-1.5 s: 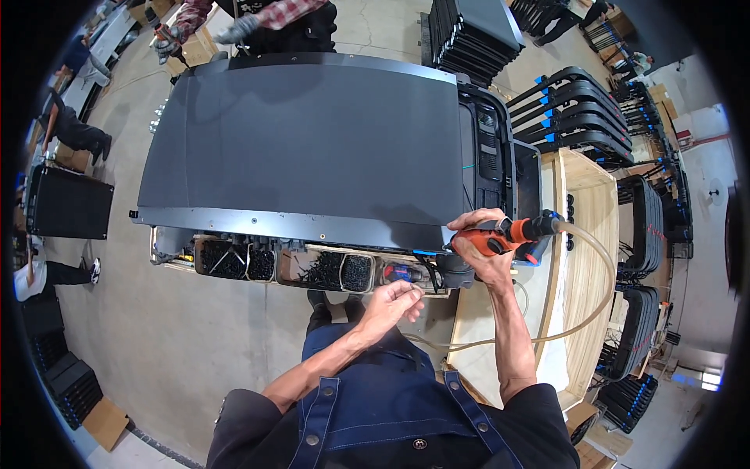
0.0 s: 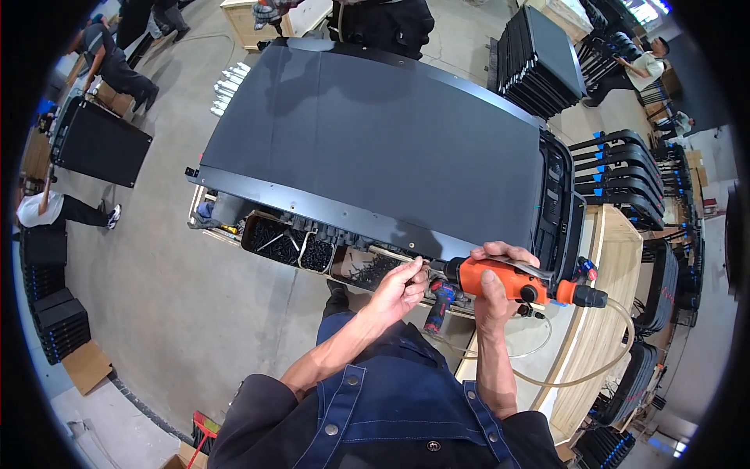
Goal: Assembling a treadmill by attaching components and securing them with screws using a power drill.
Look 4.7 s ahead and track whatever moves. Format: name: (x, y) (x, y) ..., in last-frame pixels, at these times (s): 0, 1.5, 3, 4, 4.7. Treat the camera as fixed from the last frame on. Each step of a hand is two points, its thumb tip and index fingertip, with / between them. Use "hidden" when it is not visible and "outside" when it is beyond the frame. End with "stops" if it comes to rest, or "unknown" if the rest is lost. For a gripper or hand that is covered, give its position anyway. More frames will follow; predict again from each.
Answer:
orange pneumatic screwdriver: (502, 281) (450, 223) (326, 199) (286, 177) (312, 182)
translucent air hose: (615, 359) (598, 283) (459, 263) (391, 144) (482, 160)
left hand: (418, 258)/(421, 268) (387, 281)/(394, 284) (299, 211)/(310, 216) (303, 260)/(308, 255) (263, 243)/(279, 234)
right hand: (487, 272)/(513, 250) (411, 230)/(425, 210) (310, 187)/(340, 161) (266, 197)/(261, 172) (302, 176)/(317, 141)

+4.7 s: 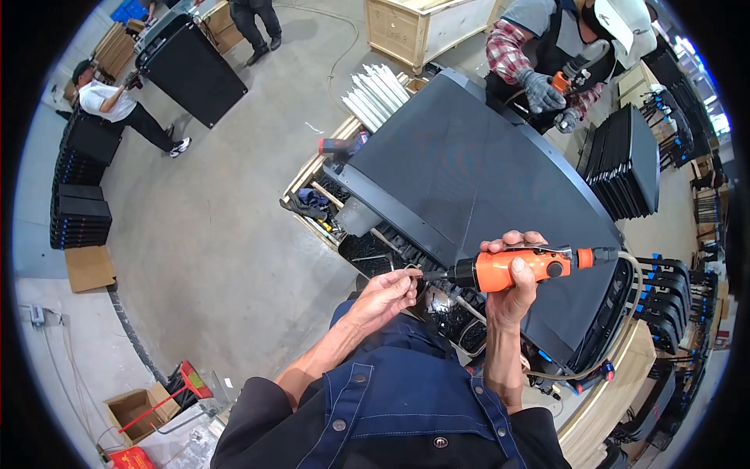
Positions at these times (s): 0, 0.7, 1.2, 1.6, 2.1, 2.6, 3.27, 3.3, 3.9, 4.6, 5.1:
orange pneumatic screwdriver: (516, 269) (416, 191) (346, 137) (355, 124) (359, 127) (484, 366) (539, 418) (539, 418) (524, 458) (537, 457) (527, 383)
translucent air hose: (630, 317) (526, 222) (378, 85) (414, 97) (424, 119) (534, 455) (538, 457) (539, 457) outside outside (547, 421)
left hand: (406, 278)/(418, 272) (357, 195)/(372, 196) (312, 116)/(318, 112) (364, 104)/(338, 115) (366, 127)/(361, 113) (418, 316)/(422, 310) (511, 352)/(509, 345) (506, 360)/(507, 353) (465, 421)/(477, 414) (543, 421)/(543, 418) (467, 390)/(460, 386)
right hand: (514, 263)/(526, 234) (405, 178)/(433, 163) (319, 150)/(329, 129) (326, 151)/(336, 136) (332, 159)/(340, 136) (476, 350)/(494, 353) (535, 413)/(538, 418) (534, 412)/(537, 417) (523, 451)/(524, 451) (535, 449)/(536, 451) (526, 381)/(531, 379)

